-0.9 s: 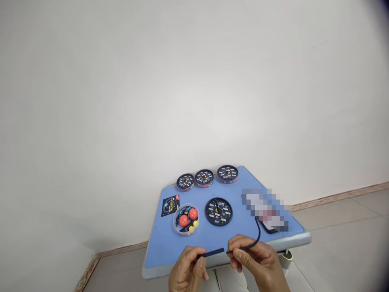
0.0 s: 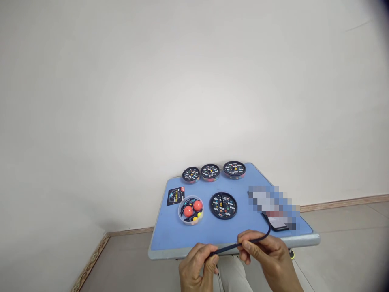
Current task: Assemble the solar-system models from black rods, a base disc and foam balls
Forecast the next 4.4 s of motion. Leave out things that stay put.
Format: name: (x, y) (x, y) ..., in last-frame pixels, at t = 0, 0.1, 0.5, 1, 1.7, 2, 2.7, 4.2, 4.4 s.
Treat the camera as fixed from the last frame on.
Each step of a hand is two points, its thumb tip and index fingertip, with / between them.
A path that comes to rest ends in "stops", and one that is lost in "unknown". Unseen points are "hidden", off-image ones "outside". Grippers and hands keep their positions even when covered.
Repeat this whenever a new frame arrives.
curved black rod: (260, 238) (259, 238) (255, 237) (243, 213) (238, 176) (237, 178) (236, 182) (228, 184) (228, 184)
short black connector arm: (224, 249) (224, 249) (223, 249) (223, 229) (223, 194) (224, 193) (224, 199) (224, 195) (224, 195)
left hand: (214, 254)/(218, 248) (215, 255)/(218, 249) (214, 255)/(216, 249) (222, 230)/(226, 227) (221, 197)/(222, 191) (219, 195)/(223, 192) (220, 203)/(224, 200) (182, 224)/(184, 216) (188, 228)/(186, 217)
right hand: (241, 240)/(240, 245) (241, 240)/(239, 245) (234, 241)/(234, 246) (227, 222)/(228, 222) (222, 187)/(225, 191) (222, 186)/(226, 192) (225, 194)/(227, 199) (198, 202)/(197, 209) (197, 206)/(193, 210)

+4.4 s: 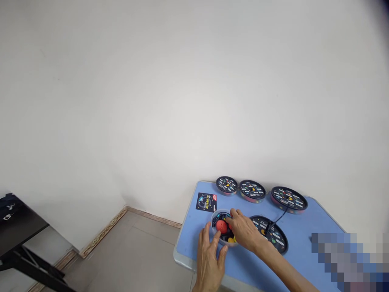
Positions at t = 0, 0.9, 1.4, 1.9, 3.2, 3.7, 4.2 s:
curved black rod: hidden hidden (220, 210) (229, 200) (283, 262) (282, 263) (286, 265)
left hand: (222, 245)/(220, 230) (212, 214)/(218, 211) (209, 218)/(215, 214) (209, 218)/(214, 213) (212, 224)/(220, 218) (227, 231)/(230, 237) (230, 223)/(229, 224)
right hand: (235, 223)/(228, 226) (229, 218)/(227, 224) (219, 216)/(220, 210) (230, 202)/(226, 205) (288, 260)/(276, 261) (288, 257)/(276, 260) (293, 261)/(280, 262)

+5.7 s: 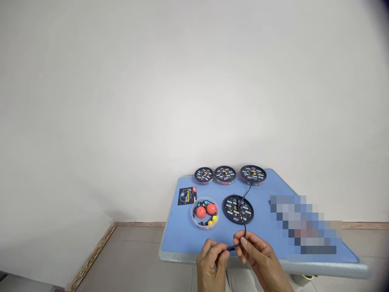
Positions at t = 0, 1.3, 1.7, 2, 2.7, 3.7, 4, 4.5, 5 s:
curved black rod: (244, 231) (257, 242) (243, 271) (247, 264) (255, 244) (271, 243) (264, 246) (248, 251) (270, 248)
short black connector arm: (229, 248) (222, 256) (234, 247) (234, 248) (236, 249) (231, 256) (239, 265) (232, 261) (234, 255)
left hand: (225, 249)/(230, 249) (217, 253)/(220, 247) (229, 242)/(235, 244) (227, 238)/(229, 246) (232, 253)/(232, 246) (220, 262)/(221, 254) (239, 269)/(244, 262) (232, 260)/(242, 263) (223, 257)/(223, 249)
right hand: (240, 236)/(235, 236) (250, 251)/(249, 264) (240, 281)/outside (246, 258)/(239, 278) (259, 245)/(252, 244) (267, 240)/(259, 239) (255, 241)/(250, 243) (244, 256)/(239, 254) (260, 249)/(254, 252)

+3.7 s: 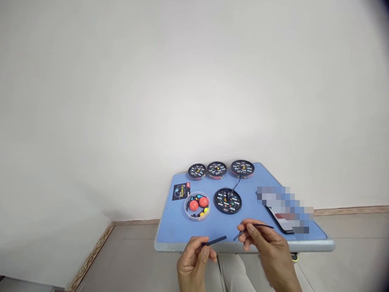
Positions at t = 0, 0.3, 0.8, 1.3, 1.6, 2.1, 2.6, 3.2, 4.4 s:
curved black rod: (250, 226) (244, 229) (231, 235) (249, 230) (248, 231) (251, 233) (248, 224) (255, 215) (253, 201)
short black connector arm: (216, 240) (224, 247) (218, 245) (219, 239) (218, 239) (222, 240) (226, 234) (230, 209) (232, 193)
left hand: (206, 246)/(208, 239) (223, 251)/(228, 245) (218, 244)/(227, 246) (208, 241)/(210, 235) (210, 240)/(210, 236) (213, 242)/(213, 238) (219, 236)/(221, 231) (230, 208)/(232, 204) (226, 193)/(232, 189)
right hand: (246, 224)/(241, 224) (236, 225)/(233, 228) (226, 238)/(223, 238) (239, 231)/(236, 235) (236, 232)/(233, 237) (237, 234)/(235, 239) (237, 226)/(236, 233) (235, 209)/(235, 212) (234, 192)/(236, 194)

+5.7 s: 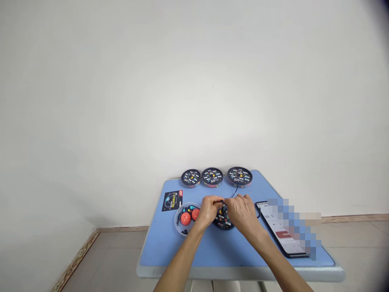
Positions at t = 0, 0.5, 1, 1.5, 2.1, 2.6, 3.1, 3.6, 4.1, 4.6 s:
curved black rod: (255, 213) (258, 218) (253, 228) (253, 221) (245, 221) stops
short black connector arm: (222, 203) (222, 202) (222, 210) (224, 210) (231, 214) stops
left hand: (222, 205)/(229, 202) (222, 205)/(227, 200) (218, 212)/(225, 213) (216, 216)/(219, 208) (184, 238)/(187, 228) (184, 240)/(187, 230) (184, 241)/(186, 229) stops
right hand: (232, 204)/(227, 208) (233, 207)/(226, 205) (232, 212)/(226, 215) (230, 210)/(227, 212) (190, 214)/(188, 220) (184, 223)/(182, 226) (188, 217)/(187, 225) (195, 217)/(193, 222) (192, 223)/(192, 230) (189, 225)/(186, 229)

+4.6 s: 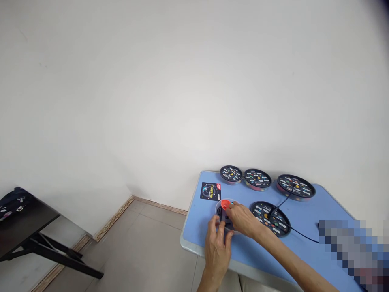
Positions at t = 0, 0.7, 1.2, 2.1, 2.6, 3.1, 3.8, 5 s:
short black connector arm: hidden (246, 205) (250, 205) (256, 210) (247, 211) (244, 201) (235, 199) (250, 216)
thin black rod: hidden hidden hidden (238, 203) (230, 205) (213, 205) (218, 203) (223, 206)
left hand: (225, 231)/(226, 221) (223, 214)/(235, 212) (231, 213)/(237, 218) (234, 216)/(237, 218) (232, 202)/(227, 200) (216, 204)/(212, 200) (219, 200)/(216, 197) (223, 205)/(224, 204)
right hand: (232, 218)/(227, 220) (243, 198)/(246, 208) (248, 196)/(246, 200) (255, 201)/(256, 209) (247, 204)/(246, 209) (245, 199)/(247, 200) (234, 195)/(236, 198) (248, 204)/(245, 211)

